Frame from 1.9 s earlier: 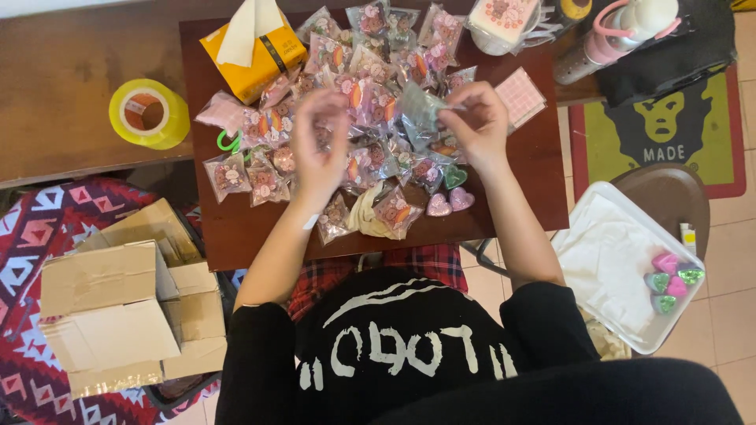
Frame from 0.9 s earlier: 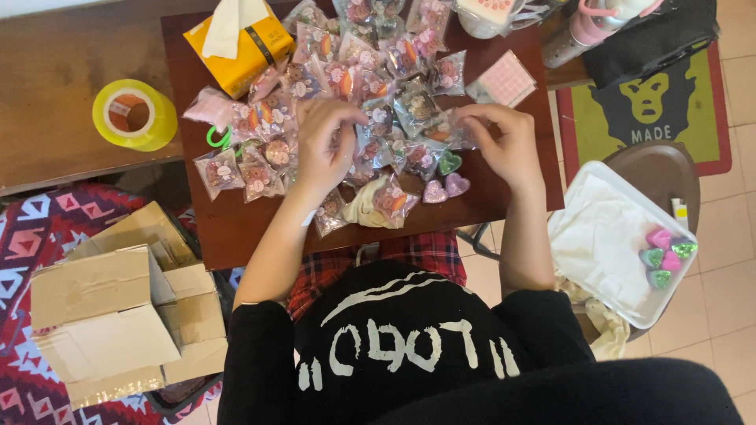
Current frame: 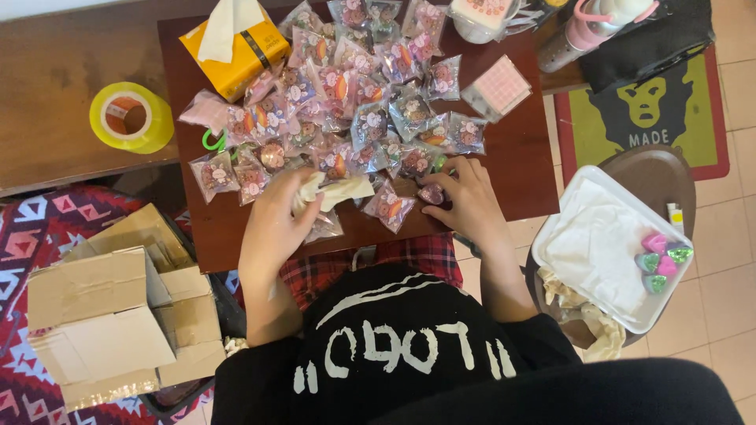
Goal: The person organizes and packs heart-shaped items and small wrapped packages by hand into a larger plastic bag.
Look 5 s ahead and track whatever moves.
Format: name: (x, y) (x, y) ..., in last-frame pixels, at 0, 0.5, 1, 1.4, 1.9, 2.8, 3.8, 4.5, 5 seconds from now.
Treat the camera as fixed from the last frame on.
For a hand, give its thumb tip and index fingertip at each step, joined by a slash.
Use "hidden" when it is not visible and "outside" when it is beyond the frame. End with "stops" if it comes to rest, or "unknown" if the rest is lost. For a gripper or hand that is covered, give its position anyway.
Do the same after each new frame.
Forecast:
crumpled beige tissue: (335, 191) (374, 178) (376, 188) (371, 197) (391, 199) (384, 205) (345, 203) (323, 183) (319, 186)
pink glitter heart: (432, 194) (395, 204) (393, 201) (396, 199) (395, 197) (392, 203) hidden (394, 196) (398, 196)
left hand: (323, 197)/(315, 174) (353, 196)/(347, 189) (367, 201)/(375, 178) (326, 197)/(365, 169) (389, 216)/(382, 178) (386, 219)/(378, 187) (336, 199)/(327, 192) (318, 189)/(309, 180) (309, 191)/(299, 183)
right hand: (428, 211)/(426, 182) (387, 221)/(398, 190) (387, 223)/(395, 188) (391, 217)/(395, 187) (402, 211)/(405, 177) (389, 223)/(388, 188) (366, 232)/(365, 201) (391, 216)/(391, 183) (401, 212)/(394, 179)

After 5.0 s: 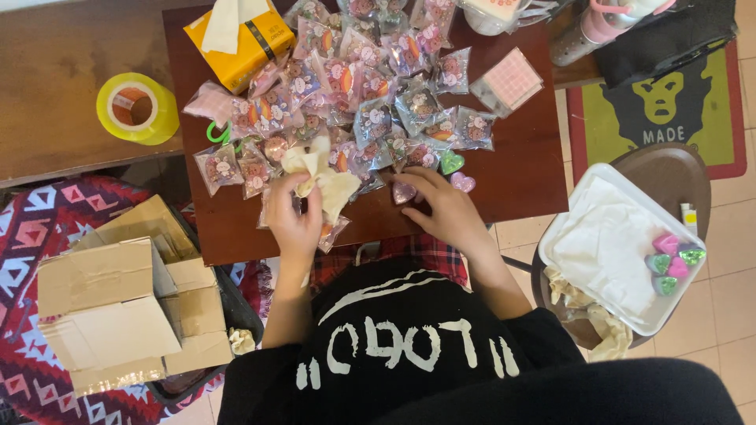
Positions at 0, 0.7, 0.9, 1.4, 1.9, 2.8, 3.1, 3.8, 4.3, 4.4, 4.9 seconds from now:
crumpled beige tissue: (324, 181) (368, 190) (387, 199) (377, 206) (380, 205) (391, 228) (389, 238) (395, 236) (364, 206) (348, 194) (341, 180)
pink glitter heart: (462, 182) (430, 195) (401, 203) (392, 205) (387, 199) hidden hidden hidden (475, 173) (487, 170) (483, 171)
left hand: (314, 185)/(304, 177) (345, 193)/(348, 176) (363, 204)/(368, 184) (375, 222)/(364, 193) (382, 220)/(370, 190) (386, 224)/(382, 188) (389, 238)/(391, 194) (398, 236)/(387, 188) (354, 203)/(359, 178) (333, 197)/(341, 174) (337, 195)/(320, 161)
right hand: (407, 208)/(400, 174) (426, 210)/(439, 176) (397, 222)/(405, 190) (396, 228)/(404, 179) (395, 219)/(414, 158) (396, 220)/(389, 174) (397, 238)/(378, 212) (408, 235)/(394, 202) (455, 191)/(476, 163) (471, 184)/(492, 160) (439, 182)/(456, 147)

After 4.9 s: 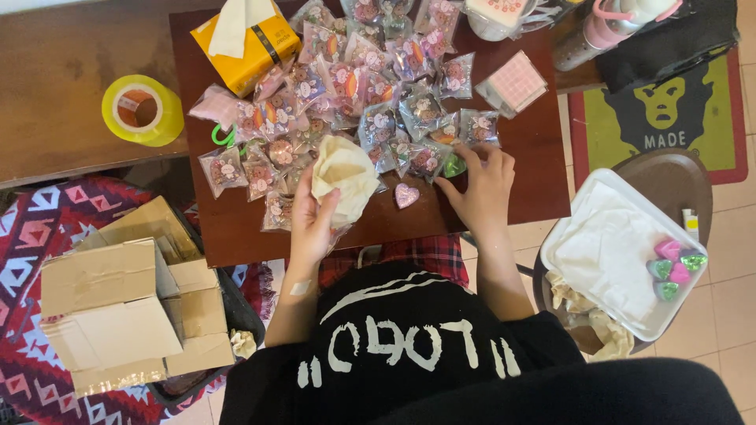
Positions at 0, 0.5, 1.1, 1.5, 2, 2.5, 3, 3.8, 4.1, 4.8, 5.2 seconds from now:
crumpled beige tissue: (343, 179) (355, 187) (383, 207) (388, 217) (388, 212) (384, 217) (381, 221) (381, 216) (385, 222) (362, 212) (335, 199)
green glitter heart: (454, 166) (463, 170) (398, 210) (399, 216) (399, 215) (391, 218) (386, 221) (394, 218) (396, 213) (438, 184) (444, 184)
left hand: (338, 194)/(322, 160) (335, 195)/(341, 172) (355, 206)/(384, 191) (384, 229)/(385, 204) (387, 229)/(378, 211) (394, 232)/(376, 217) (391, 238)/(371, 211) (395, 231)/(378, 189) (386, 230)/(387, 183) (361, 217)/(364, 188) (331, 203)/(321, 185)
right hand: (440, 182)/(458, 147) (451, 186)/(472, 156) (389, 230)/(391, 196) (393, 240)/(398, 196) (398, 227)/(396, 194) (399, 222)/(397, 186) (400, 229)/(403, 207) (395, 232)/(393, 212) (396, 230)/(393, 196) (430, 199)/(439, 169) (444, 198)/(445, 169)

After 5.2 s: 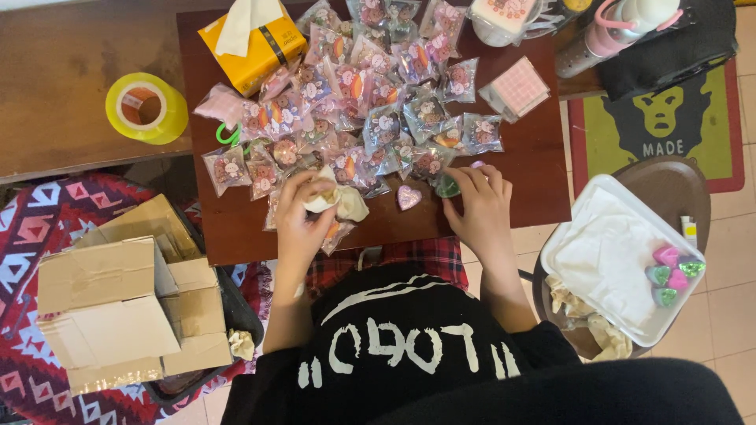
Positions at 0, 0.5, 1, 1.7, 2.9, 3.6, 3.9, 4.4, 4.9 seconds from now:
crumpled beige tissue: (338, 198) (326, 199) (329, 194) (314, 202) hidden (336, 227) stops
pink packet with orange print: (334, 234) (334, 234) (334, 234) (329, 228) (323, 215) stops
stack of checkered bags: (515, 90) (515, 90) (515, 90) (515, 90) (505, 89) (506, 69) (506, 74) (499, 73) (495, 78)
pink checkered bag: (520, 86) (520, 86) (520, 86) (520, 86) (508, 86) (502, 80) (494, 96) (469, 106) (433, 68)
left hand: (334, 202)/(325, 183) (315, 200)/(304, 190) (323, 188)/(312, 183) (309, 205)/(302, 190) (429, 153)/(429, 127) (485, 89)/(493, 68) (478, 91)/(473, 86) (449, 105)/(445, 103) (405, 77)/(399, 67)
right hand: (446, 199)/(448, 170) (442, 205)/(445, 172) (351, 231)/(353, 214) (356, 230)/(350, 219) (520, 90)/(535, 73) (514, 77)/(510, 61) (499, 93)/(506, 80) (486, 101)/(499, 80) (485, 104)/(499, 83)

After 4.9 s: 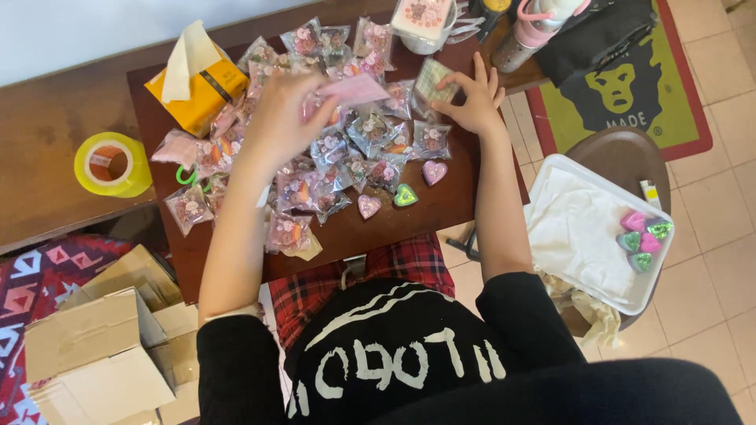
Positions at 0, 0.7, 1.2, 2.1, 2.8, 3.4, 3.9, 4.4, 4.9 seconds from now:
pink glitter heart: (369, 205) (366, 215) (364, 217) (342, 193) hidden hidden hidden hidden hidden
stack of checkered bags: (436, 84) (424, 95) stops
pink checkered bag: (353, 91) (263, 173) (264, 189) (302, 207) (320, 217) (303, 213) (323, 211) (339, 207) (343, 204)
left hand: (336, 101)/(329, 94) (275, 177)/(249, 165) (276, 194)/(262, 203) (313, 205)/(297, 196) (339, 218)/(321, 202) (335, 211)/(321, 197) (345, 217)/(333, 195) (334, 208)/(332, 203) (335, 207)/(332, 201)
right hand: (434, 109)/(443, 88) (354, 224)/(366, 187) (358, 235)/(353, 202) (352, 190)/(355, 170) (355, 200)/(368, 165) (354, 198)/(357, 181) (361, 195)/(370, 180) (366, 195)/(372, 180) (365, 190)/(364, 186)

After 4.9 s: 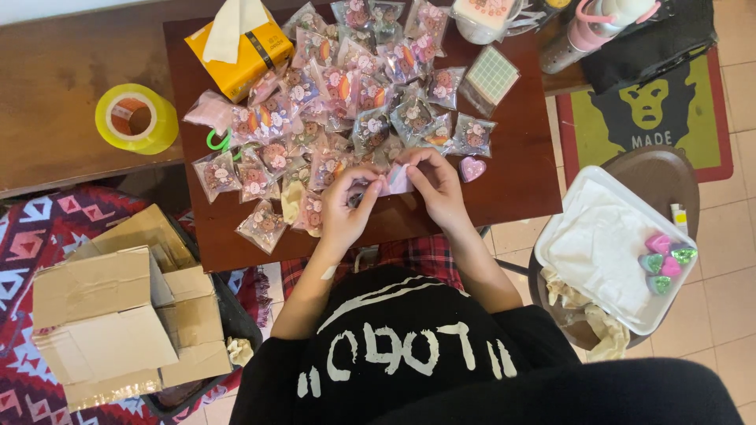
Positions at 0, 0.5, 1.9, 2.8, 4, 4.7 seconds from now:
pink checkered bag: (395, 179) (396, 184) (394, 188) (394, 190) (393, 192) (391, 202)
left hand: (377, 183)/(374, 177) (384, 184)/(376, 170) (374, 181)/(365, 181) (370, 180)/(371, 177) (383, 199)/(382, 172) (378, 205)/(388, 191)
right hand: (409, 170)/(409, 166) (412, 177)/(417, 171) (413, 172)/(413, 151) (416, 177)/(416, 181) (411, 185)/(420, 172) (410, 204)/(410, 189)

